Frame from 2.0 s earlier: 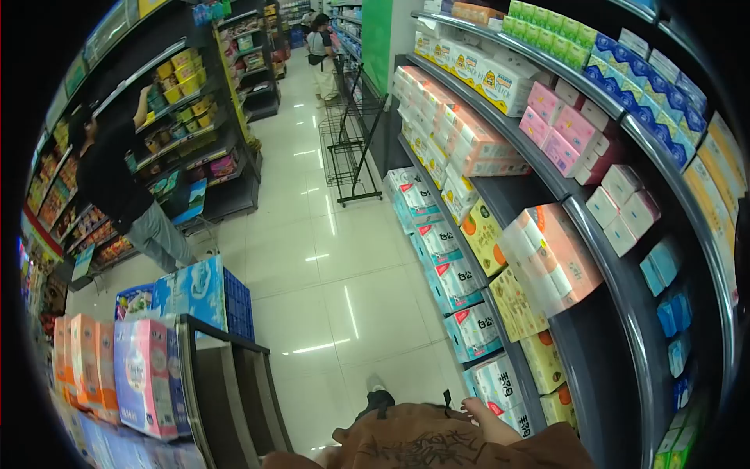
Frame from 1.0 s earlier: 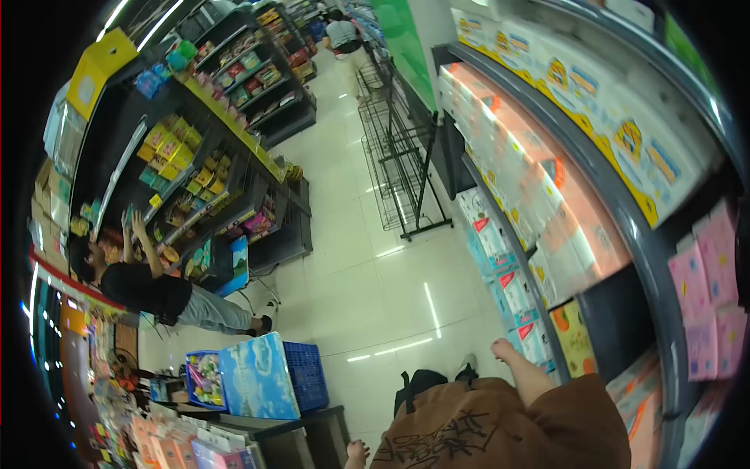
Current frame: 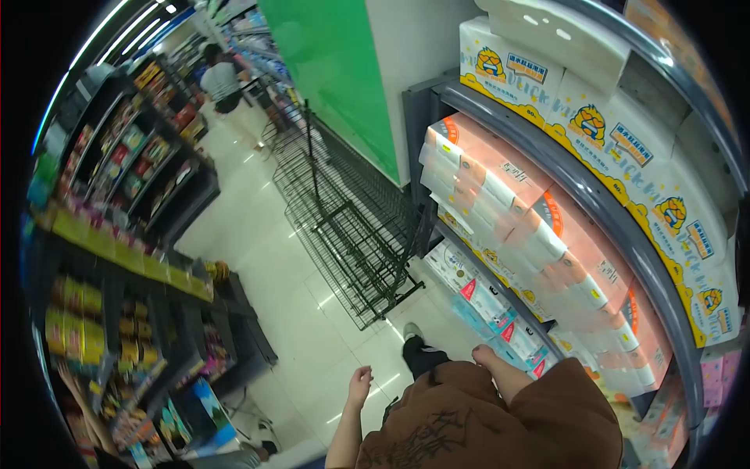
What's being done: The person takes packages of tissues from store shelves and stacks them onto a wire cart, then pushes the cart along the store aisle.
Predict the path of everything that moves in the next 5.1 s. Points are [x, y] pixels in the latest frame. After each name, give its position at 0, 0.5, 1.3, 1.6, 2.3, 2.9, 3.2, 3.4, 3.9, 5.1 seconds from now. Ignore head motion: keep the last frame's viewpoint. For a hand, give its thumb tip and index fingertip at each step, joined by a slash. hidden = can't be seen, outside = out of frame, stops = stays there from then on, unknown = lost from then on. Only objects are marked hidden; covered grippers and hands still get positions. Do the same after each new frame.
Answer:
black wire cart: [346, 240] [346, 240] [346, 270] [339, 276] [331, 351] [313, 292] [314, 276] [315, 272] [348, 285] [338, 270]
left hand: [369, 373]/[370, 369] [296, 337]/[298, 338] [404, 259]/[408, 265] [398, 265]/[403, 270] [301, 312]/[316, 308] [372, 278]/[354, 303] [371, 273]/[355, 296] [374, 277]/[355, 297] [410, 292]/[399, 302] [464, 324]/[445, 321]
right hand: [471, 352]/[471, 354] [405, 319]/[407, 313] [286, 452]/[288, 450] [326, 468]/[328, 465] outside outside outside outside outside [509, 251]/[498, 249]

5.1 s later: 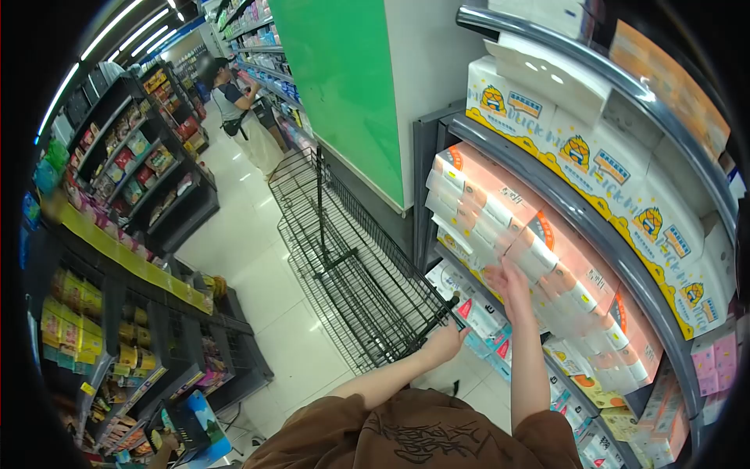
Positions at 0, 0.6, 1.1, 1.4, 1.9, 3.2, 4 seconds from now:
black wire cart: [352, 281] [356, 277] [333, 271] [312, 242] [364, 283] [376, 294] [379, 296]
peach tissue pack: [483, 190] [480, 189] [416, 228] [361, 244] [269, 238] [295, 236] [300, 236]
left hand: [468, 330]/[450, 329] [455, 335]/[446, 323] [363, 249]/[382, 249] [312, 293]/[331, 283] [242, 264]/[251, 261] [239, 273]/[246, 271] [268, 269]/[271, 265]
right hand: [508, 262]/[497, 262] [490, 218]/[476, 221] [372, 312]/[376, 306] [352, 343]/[352, 329] [388, 328]/[390, 324] stops

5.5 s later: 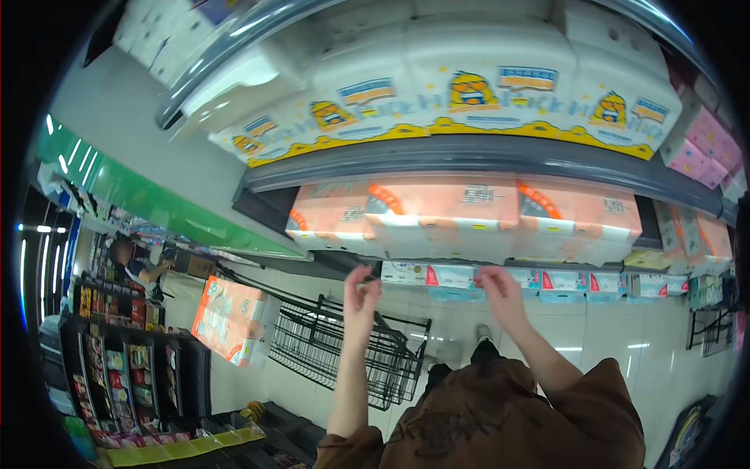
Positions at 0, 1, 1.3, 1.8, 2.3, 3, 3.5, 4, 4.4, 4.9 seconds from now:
peach tissue pack: [443, 205] [431, 260] [440, 258] [372, 353] [285, 368] [302, 353] stops
peach tissue pack: [578, 213] [578, 213] [578, 213] [578, 213] [578, 213] [578, 213] [578, 213] [567, 219] [571, 245] [573, 259]
left hand: [375, 288]/[361, 267] [334, 303]/[357, 288] [382, 302]/[393, 301] [342, 432]/[341, 409] [292, 417]/[299, 406] [298, 399]/[303, 393] [284, 408]/[282, 401] [533, 265]/[518, 226] [508, 277]/[509, 270] [524, 321]/[504, 279]
right hand: [484, 281]/[481, 273] [532, 313]/[521, 300] [512, 281]/[510, 256] [442, 367]/[434, 331] [294, 356]/[286, 337] [421, 348]/[415, 345] [516, 275]/[508, 272] [629, 252]/[638, 239] [656, 279]/[644, 276] [635, 289]/[615, 281]

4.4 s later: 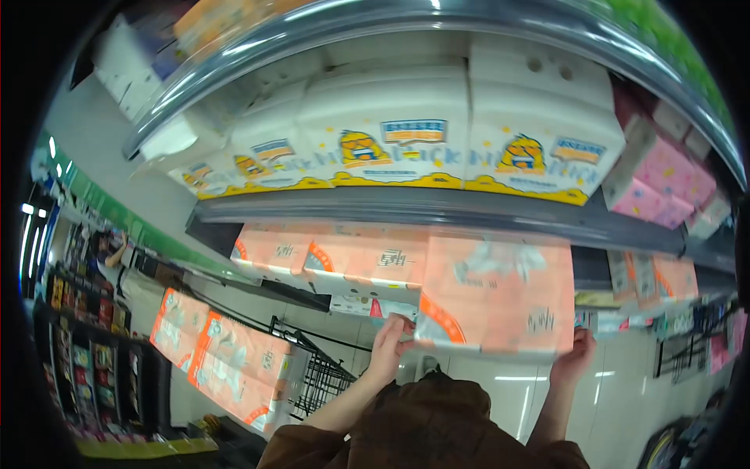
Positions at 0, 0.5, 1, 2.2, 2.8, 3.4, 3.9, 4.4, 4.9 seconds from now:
peach tissue pack: [496, 291] [489, 307] [310, 354] [170, 314] stops
peach tissue pack: [485, 288] [485, 288] [485, 288] [485, 288] [485, 288] [496, 272] [493, 295] [490, 314] [347, 371]
left hand: [408, 323]/[413, 316] [413, 368]/[405, 324] [256, 438]/[255, 396] [160, 352]/[175, 346] [249, 386]/[249, 380] [400, 346]/[406, 335] [446, 332]/[434, 314] [426, 388]/[415, 338] [306, 448]/[283, 409]
right hand: [587, 330]/[572, 326] [561, 339]/[541, 329] [381, 422]/[370, 390] [256, 382]/[251, 367] [441, 303]/[431, 303] [522, 300]/[511, 321] [589, 323]/[578, 320] [536, 327]/[520, 315] [397, 355]/[383, 345]

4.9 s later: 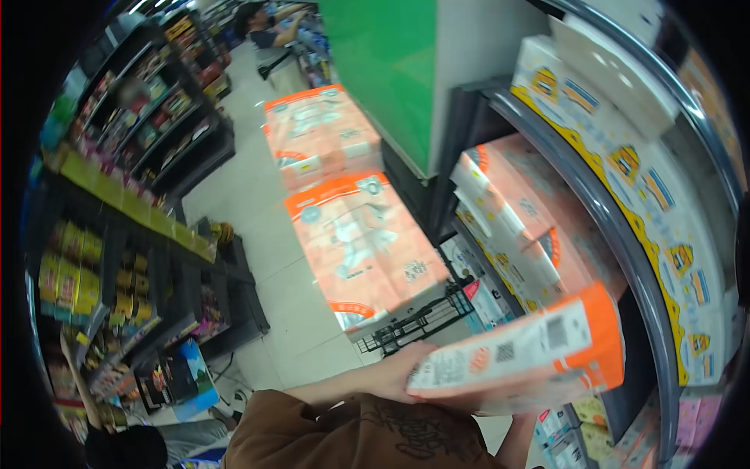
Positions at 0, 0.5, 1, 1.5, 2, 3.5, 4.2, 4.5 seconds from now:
peach tissue pack: [516, 358] [357, 239] [365, 234] [362, 223] stops
peach tissue pack: [574, 264] [574, 264] [574, 264] [574, 264] [591, 297] [300, 386] [233, 376] [227, 289]
left hand: [424, 400]/[439, 349] [345, 326]/[309, 294] [342, 293]/[309, 261] [470, 330]/[475, 312] [538, 301]/[536, 298] outside/[260, 433] [231, 416]/[243, 411] [217, 321]/[223, 316]
right hand: [553, 375]/[543, 357] [413, 238]/[421, 218] [454, 233]/[457, 223] [591, 339]/[577, 342] [608, 354]/[600, 359] [384, 394]/[379, 377] [254, 373]/[257, 350] [259, 297]/[263, 280]

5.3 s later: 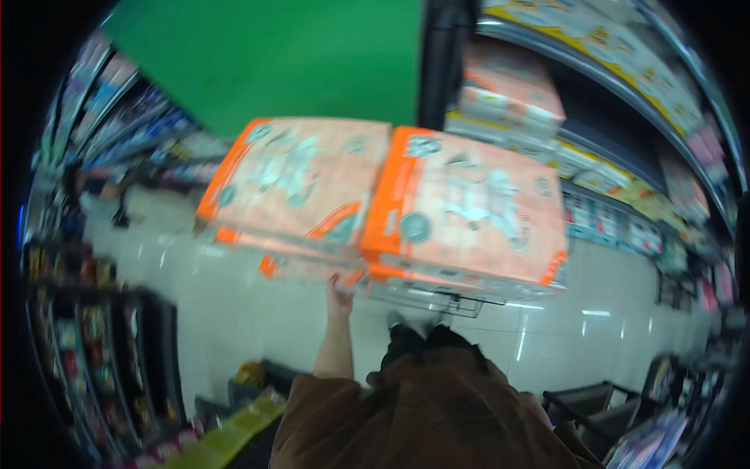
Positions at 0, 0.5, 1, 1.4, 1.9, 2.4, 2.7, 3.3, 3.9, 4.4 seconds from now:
peach tissue pack: [307, 270] [330, 281] stops
peach tissue pack: [510, 88] [510, 88] [510, 88] [510, 88] [514, 86] [546, 100] [596, 137] [639, 237] [526, 418] [474, 391]
left hand: [334, 280]/[337, 274] [382, 296]/[376, 300] [595, 317]/[594, 303] [587, 135]/[574, 133] [536, 85]/[529, 87] [568, 108]/[557, 106] [613, 170]/[602, 165] [651, 330]/[633, 304] [545, 463]/[513, 455] [480, 431]/[472, 419]
right hand: [516, 391]/[515, 391] [514, 406]/[514, 404] [560, 393]/[556, 390] [562, 375]/[559, 373] [601, 314]/[596, 313] [612, 270]/[607, 269] [641, 226]/[630, 223] [640, 247]/[626, 246] [563, 379]/[542, 377] [539, 316]/[533, 313]

